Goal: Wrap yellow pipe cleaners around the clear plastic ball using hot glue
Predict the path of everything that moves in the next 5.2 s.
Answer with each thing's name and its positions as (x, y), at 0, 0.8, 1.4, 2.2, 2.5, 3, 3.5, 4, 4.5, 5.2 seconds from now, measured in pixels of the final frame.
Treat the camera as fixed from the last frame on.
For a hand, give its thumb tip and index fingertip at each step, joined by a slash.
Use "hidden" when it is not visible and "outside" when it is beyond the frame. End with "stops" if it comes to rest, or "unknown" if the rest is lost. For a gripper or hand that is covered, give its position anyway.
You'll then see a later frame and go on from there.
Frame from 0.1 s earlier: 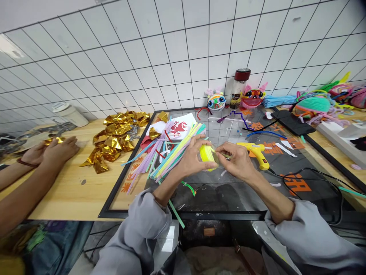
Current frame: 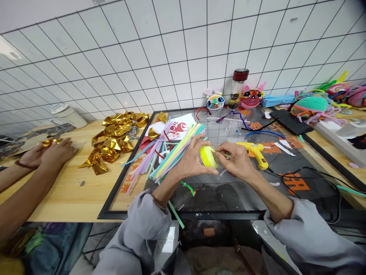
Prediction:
yellow hot glue gun: (254, 151) (254, 151) (254, 151) (254, 151) (254, 151) (253, 151) (254, 141) (234, 139) stops
left hand: (219, 177)/(212, 146) (211, 169)/(212, 146) (212, 166)/(213, 145) (212, 164)/(210, 143) (210, 161)/(206, 141) stops
right hand: (218, 154)/(215, 156) (225, 140)/(219, 146) (215, 156)/(213, 154) (218, 149)/(213, 143) (248, 135)/(251, 137) (246, 151)/(260, 154) (251, 144)/(259, 141) (231, 143)/(241, 146) stops

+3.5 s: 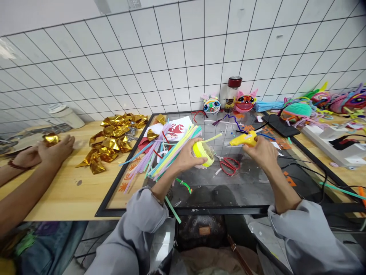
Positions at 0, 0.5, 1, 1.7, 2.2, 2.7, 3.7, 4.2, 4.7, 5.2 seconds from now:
yellow hot glue gun: (245, 140) (224, 135) (223, 134) (223, 134) stops
right hand: (244, 145)/(251, 143) (226, 143)/(235, 146) (224, 141)/(234, 144) (226, 141)/(235, 145) (227, 142)/(236, 145) (227, 143)/(236, 146) stops

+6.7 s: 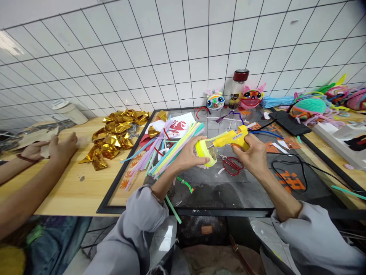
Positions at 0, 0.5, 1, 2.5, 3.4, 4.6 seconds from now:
yellow hot glue gun: (233, 137) (234, 137) (233, 137) (243, 138) (254, 150) (254, 150)
right hand: (233, 145)/(245, 151) (234, 145)/(244, 151) (233, 144)/(244, 150) (238, 144)/(246, 143) (216, 141)/(212, 140) (213, 148)/(212, 148)

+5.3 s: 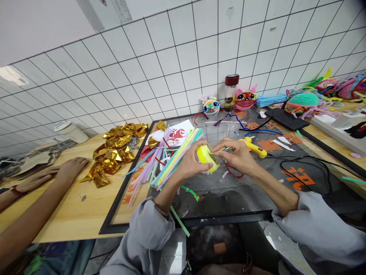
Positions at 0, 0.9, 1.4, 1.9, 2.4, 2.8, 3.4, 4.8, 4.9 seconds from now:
right hand: (212, 152)/(212, 154) (212, 153)/(211, 155) (211, 154)/(211, 155) (212, 154)/(211, 156) (213, 153)/(211, 155) (213, 153)/(211, 154) (212, 152)/(211, 154) (212, 152)/(213, 147) (212, 153)/(213, 148)

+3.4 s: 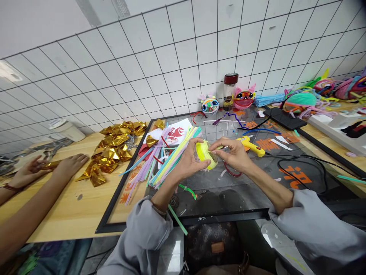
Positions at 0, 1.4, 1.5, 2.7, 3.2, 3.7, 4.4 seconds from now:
left hand: (209, 162)/(203, 143) (208, 161)/(205, 142) (208, 162)/(204, 142) (210, 163)/(209, 146) (211, 163)/(210, 147) stops
right hand: (210, 151)/(210, 153) (210, 150)/(211, 145) (210, 151)/(211, 146) (210, 152)/(210, 148) (210, 152)/(210, 149) (211, 152)/(211, 151) (214, 151)/(212, 152)

